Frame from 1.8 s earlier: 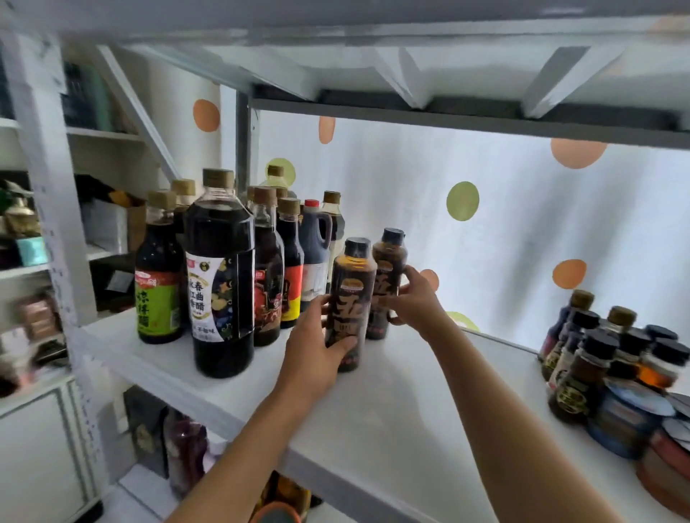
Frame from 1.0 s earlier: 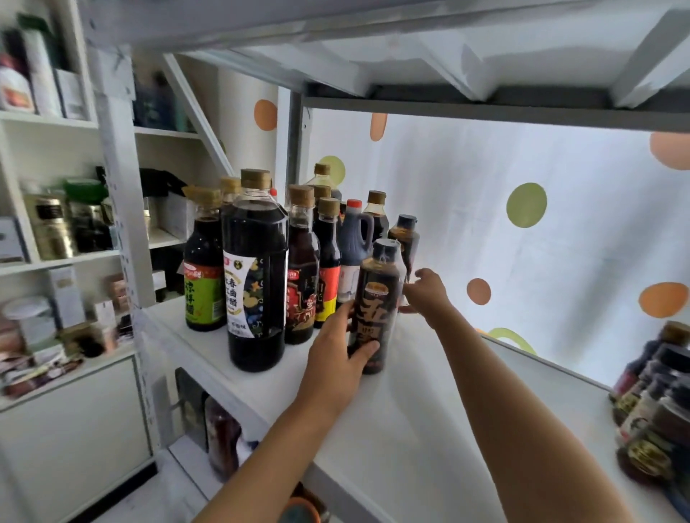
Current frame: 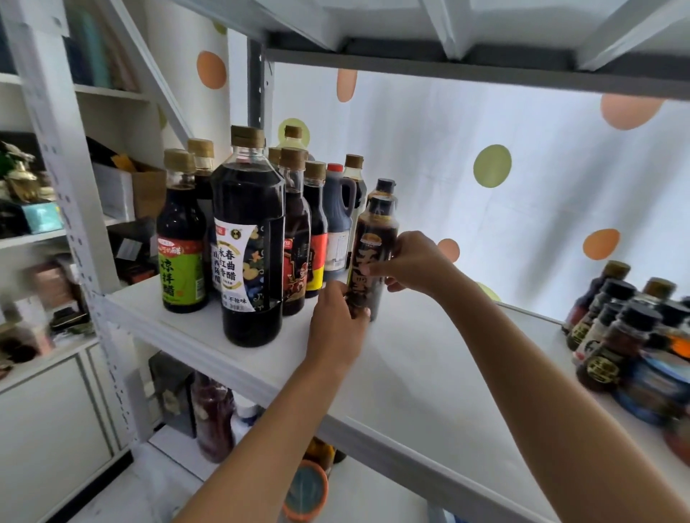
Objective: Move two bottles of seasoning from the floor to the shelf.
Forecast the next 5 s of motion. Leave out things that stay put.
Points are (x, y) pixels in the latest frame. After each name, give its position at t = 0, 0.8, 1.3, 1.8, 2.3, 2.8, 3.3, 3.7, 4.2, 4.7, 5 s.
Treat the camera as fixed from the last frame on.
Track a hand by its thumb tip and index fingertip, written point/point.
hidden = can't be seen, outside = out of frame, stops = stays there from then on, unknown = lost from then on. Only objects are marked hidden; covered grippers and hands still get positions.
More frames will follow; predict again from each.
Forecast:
small dark bottle with black cap: (371, 259) (365, 239) (370, 235) stops
left hand: (367, 306)/(351, 288) (361, 318)/(363, 321) (360, 319)/(359, 318) (342, 382)/(342, 363) outside outside outside outside outside outside outside
right hand: (367, 271)/(380, 263) (362, 246)/(375, 239) (375, 323)/(385, 310) (368, 388)/(387, 361) outside outside outside outside outside outside outside

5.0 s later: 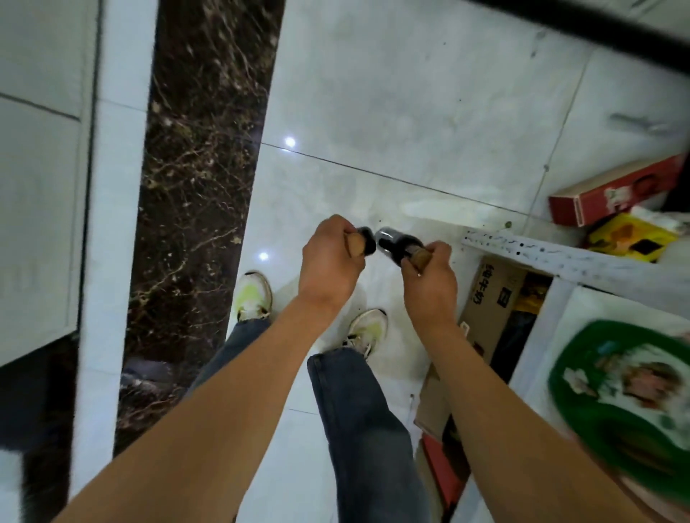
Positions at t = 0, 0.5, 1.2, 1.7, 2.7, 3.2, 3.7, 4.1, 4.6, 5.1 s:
amber oil bottle with red label: (402, 247) (670, 342) hidden hidden hidden hidden hidden hidden hidden hidden

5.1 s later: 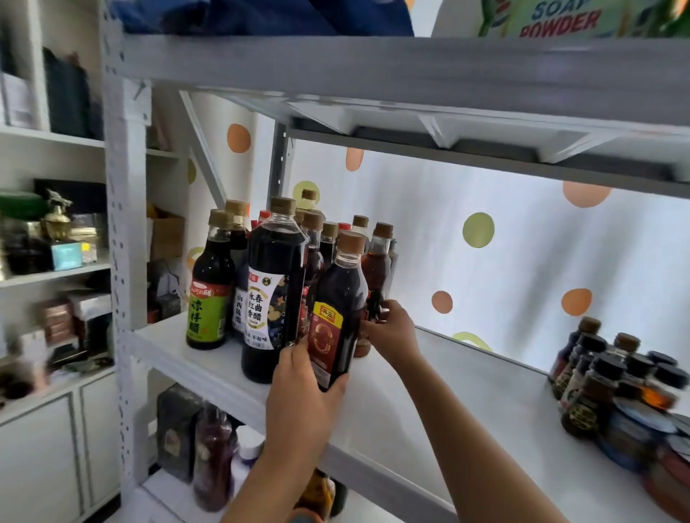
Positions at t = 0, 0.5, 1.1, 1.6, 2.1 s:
dark sauce bottle with red and yellow label: (335, 313) (334, 307) (348, 294) (347, 289) (344, 288)
amber oil bottle with red label: (373, 289) (367, 278) stops
left hand: (349, 369)/(307, 333) (347, 363)/(301, 338) (359, 341)/(321, 330) (363, 336)/(325, 325) (355, 331)/(337, 345)
right hand: (360, 324)/(372, 311) (353, 318)/(357, 334) (381, 339)/(373, 337) (376, 342)/(367, 339) (374, 342)/(365, 340)

